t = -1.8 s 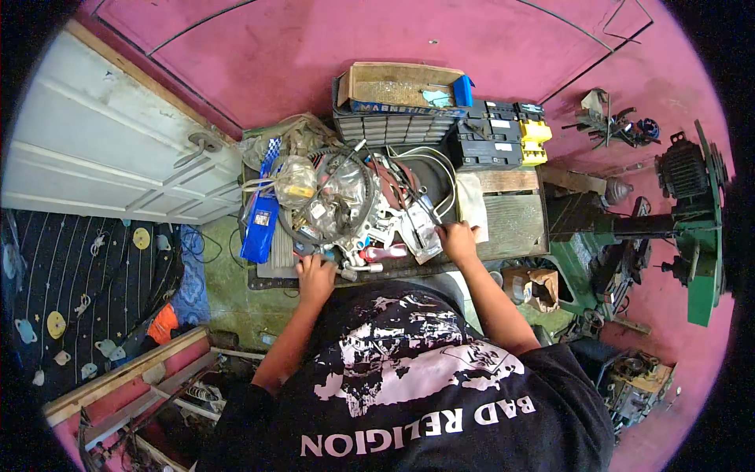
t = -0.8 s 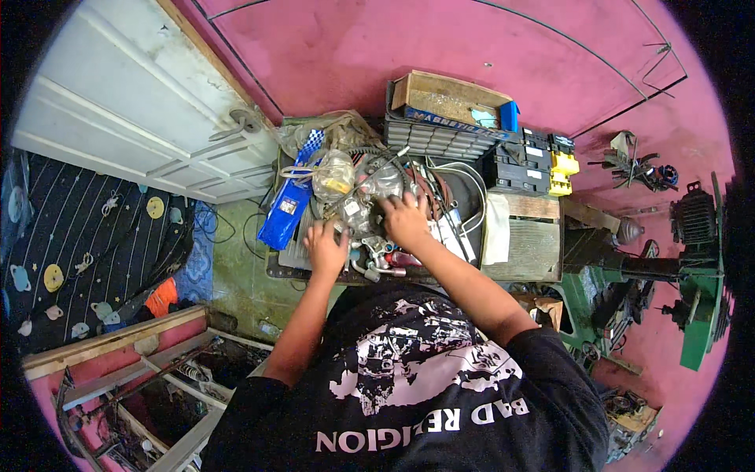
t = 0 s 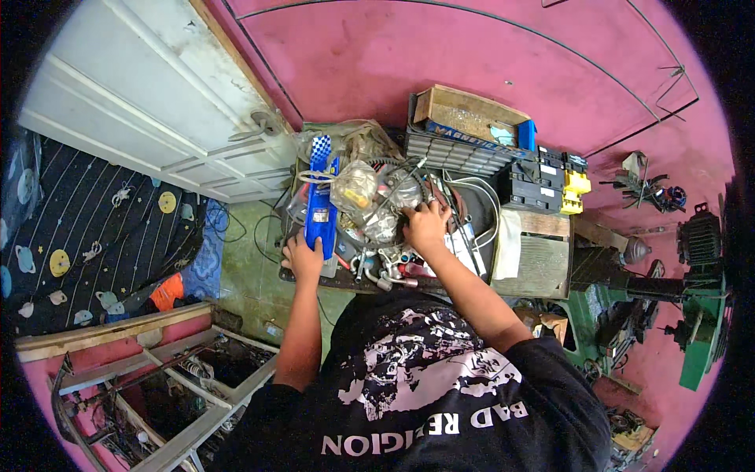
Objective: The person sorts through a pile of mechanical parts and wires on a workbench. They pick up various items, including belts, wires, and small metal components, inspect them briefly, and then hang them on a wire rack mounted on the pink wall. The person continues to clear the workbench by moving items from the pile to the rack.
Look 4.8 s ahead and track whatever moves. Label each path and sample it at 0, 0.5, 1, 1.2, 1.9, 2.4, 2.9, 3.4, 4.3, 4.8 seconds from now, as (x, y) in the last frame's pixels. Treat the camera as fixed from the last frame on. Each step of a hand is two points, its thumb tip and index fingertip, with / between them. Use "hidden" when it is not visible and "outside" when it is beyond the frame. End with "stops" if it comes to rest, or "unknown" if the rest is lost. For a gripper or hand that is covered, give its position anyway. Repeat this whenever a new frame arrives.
small knotted plastic bag with yellow parts: (353, 188) (344, 186) (384, 208) (425, 233) (544, 274) (551, 270) (573, 260) (671, 181) (619, 149) (617, 136)
left hand: (320, 241)/(302, 231) (330, 172)/(327, 173) (375, 193)/(375, 193) (419, 223)/(424, 222) (531, 260)/(538, 245) (539, 258)/(536, 254) (560, 233)/(558, 230) (669, 107)/(663, 111) (615, 99)/(611, 95) (506, 237)/(503, 232)
right hand: (406, 227)/(406, 210) (342, 191)/(340, 168) (396, 212)/(402, 204) (437, 240)/(445, 237) (533, 266)/(541, 255) (553, 258)/(552, 252) (579, 237)/(578, 233) (685, 129)/(679, 129) (625, 101)/(622, 103) (519, 231)/(522, 221)

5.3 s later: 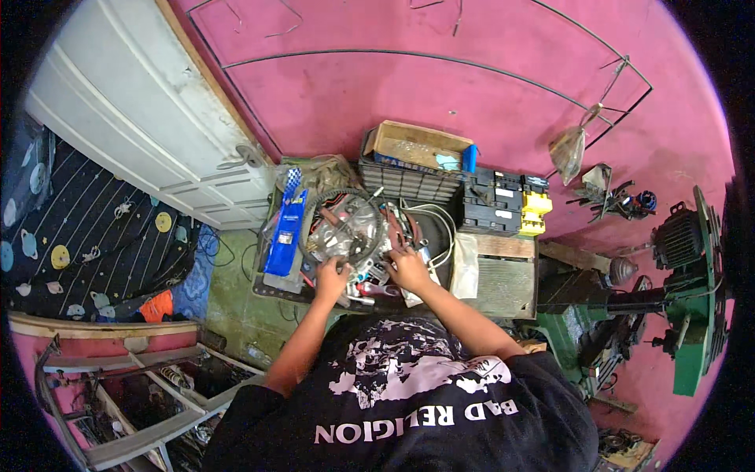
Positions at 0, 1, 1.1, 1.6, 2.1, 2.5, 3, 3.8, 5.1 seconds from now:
short dark strap loop with metal fittings: (336, 219) (355, 232) (361, 238) (388, 247) (434, 244) (501, 237) (567, 219) (572, 141) (576, 138)
left hand: (348, 264)/(343, 258) (355, 230)/(353, 229) (358, 229)/(358, 233) (384, 240)/(387, 232) (428, 257)/(430, 235) (483, 245)/(488, 223) (559, 208)/(559, 184) (568, 125)/(561, 118) (382, 281)/(376, 263)
right hand: (387, 265)/(390, 256) (363, 245)/(366, 237) (368, 253)/(369, 244) (395, 262)/(395, 241) (432, 250)/(432, 242) (492, 243)/(495, 232) (567, 209)/(569, 202) (573, 125)/(571, 120) (392, 263)/(394, 255)

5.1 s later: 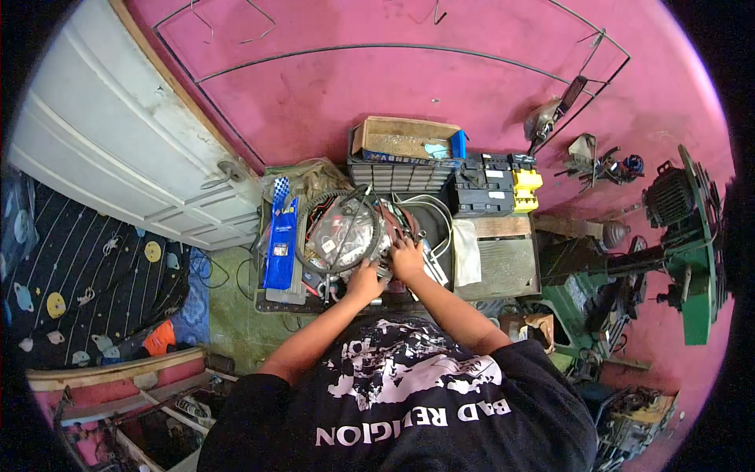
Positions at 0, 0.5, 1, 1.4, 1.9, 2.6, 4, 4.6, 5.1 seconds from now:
small round black part with wire loop: (388, 262) (394, 267) (417, 250) (453, 246) (493, 246) (589, 99) (585, 91) stops
black cable with plug cap: hidden hidden hidden hidden hidden hidden hidden (357, 199) (374, 225)
left hand: (386, 279)/(376, 261) (394, 279)/(391, 265) (410, 259)/(409, 257) (447, 251)/(445, 252) (504, 255)/(498, 243) (602, 97)/(595, 94) (346, 259)/(345, 259) (358, 210)/(351, 191) (367, 236)/(365, 223)
right hand: (392, 259)/(392, 251) (396, 260)/(397, 258) (427, 248)/(427, 243) (477, 247)/(479, 226) (507, 246)/(509, 242) (603, 96)/(600, 91) (418, 267)/(421, 265) (365, 208)/(368, 190) (380, 231)/(382, 220)

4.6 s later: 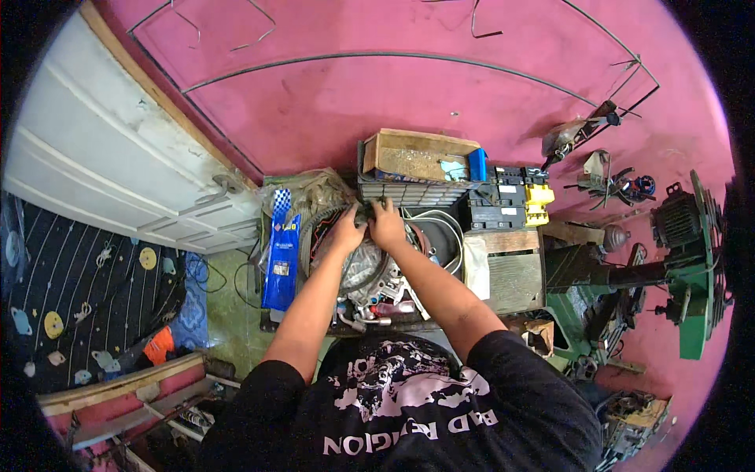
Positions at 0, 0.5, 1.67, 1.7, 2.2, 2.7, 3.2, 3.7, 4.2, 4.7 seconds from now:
black cable with plug cap: (365, 214) (385, 246) (640, 142) (636, 140) (611, 132) stops
black toothed drive belt: (343, 248) (343, 248) (343, 248) (343, 248) (343, 248) (343, 248) (343, 248) (346, 249) (374, 258) (401, 269)
left hand: (365, 223)/(357, 202) (376, 256)/(374, 242) (625, 105)/(618, 94) (622, 101)/(614, 91) (582, 95)/(575, 92) (452, 251)/(448, 246) (359, 311)/(354, 305) (337, 301)/(331, 285) (353, 296)/(351, 285) (360, 291)/(362, 280)
right hand: (372, 222)/(375, 202) (391, 251)/(392, 239) (639, 114)/(639, 103) (635, 110)/(634, 99) (601, 105)/(600, 94) (516, 251)/(515, 248) (470, 279)/(469, 273) (387, 268)/(379, 260) (429, 276)/(421, 267) (448, 293)/(446, 279)

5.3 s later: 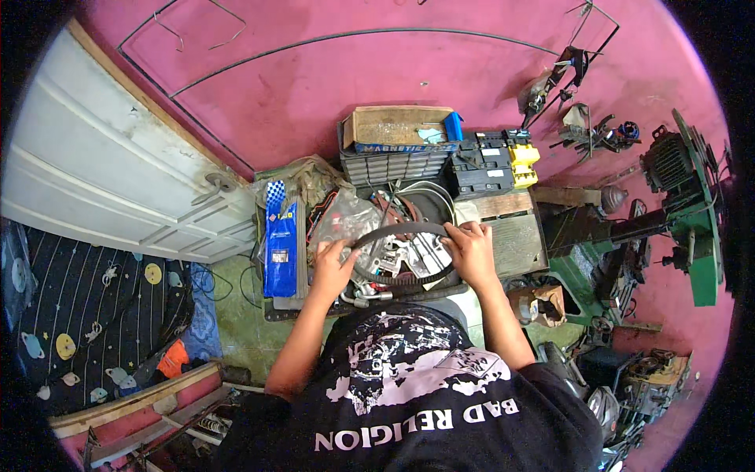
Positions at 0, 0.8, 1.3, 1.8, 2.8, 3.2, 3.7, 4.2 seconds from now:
black toothed drive belt: (402, 254) (517, 196) (583, 141) (569, 88) (550, 88) (552, 80) stops
left hand: (359, 254)/(353, 242) (447, 230)/(444, 217) (516, 177)/(510, 170) (519, 115)/(510, 110) (497, 120)/(488, 113) (430, 211)/(424, 206) (390, 272)/(382, 261) (405, 253)/(413, 237)
right hand: (445, 240)/(448, 226) (535, 234)/(526, 226) (571, 190)/(558, 179) (565, 128)/(551, 122) (541, 130)/(532, 126) (505, 213)/(498, 211) (449, 247)/(450, 244) (405, 217)/(414, 215)

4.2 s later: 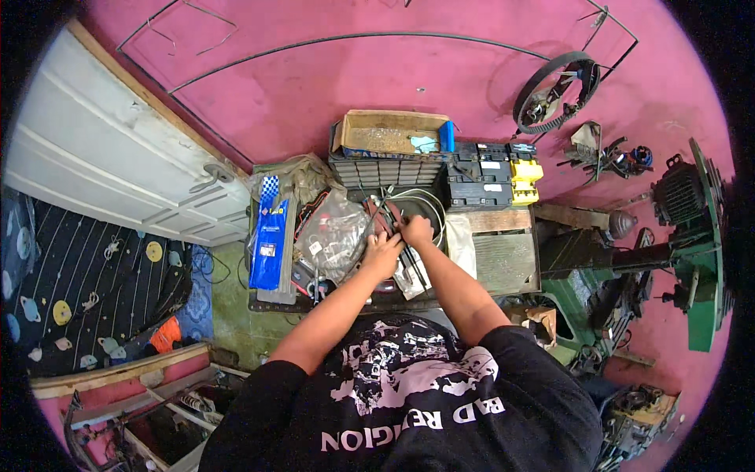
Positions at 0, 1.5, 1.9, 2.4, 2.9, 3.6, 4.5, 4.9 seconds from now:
long reddish-brown strap: (385, 219) (440, 274) (455, 268) (456, 266) (463, 266) (468, 250) (476, 259) (447, 263)
left hand: (391, 260)/(402, 244) (428, 256)/(423, 251) (437, 249)/(434, 245) (430, 250)/(426, 246) (436, 246)/(431, 243) (421, 237)/(412, 236) (428, 227)/(425, 229) (396, 252)/(385, 245)
right hand: (397, 222)/(406, 221) (446, 254)/(449, 244) (455, 252)/(454, 238) (456, 245)/(458, 240) (456, 245)/(457, 234) (482, 224)/(481, 214) (479, 220)/(476, 211) (450, 238)/(453, 239)

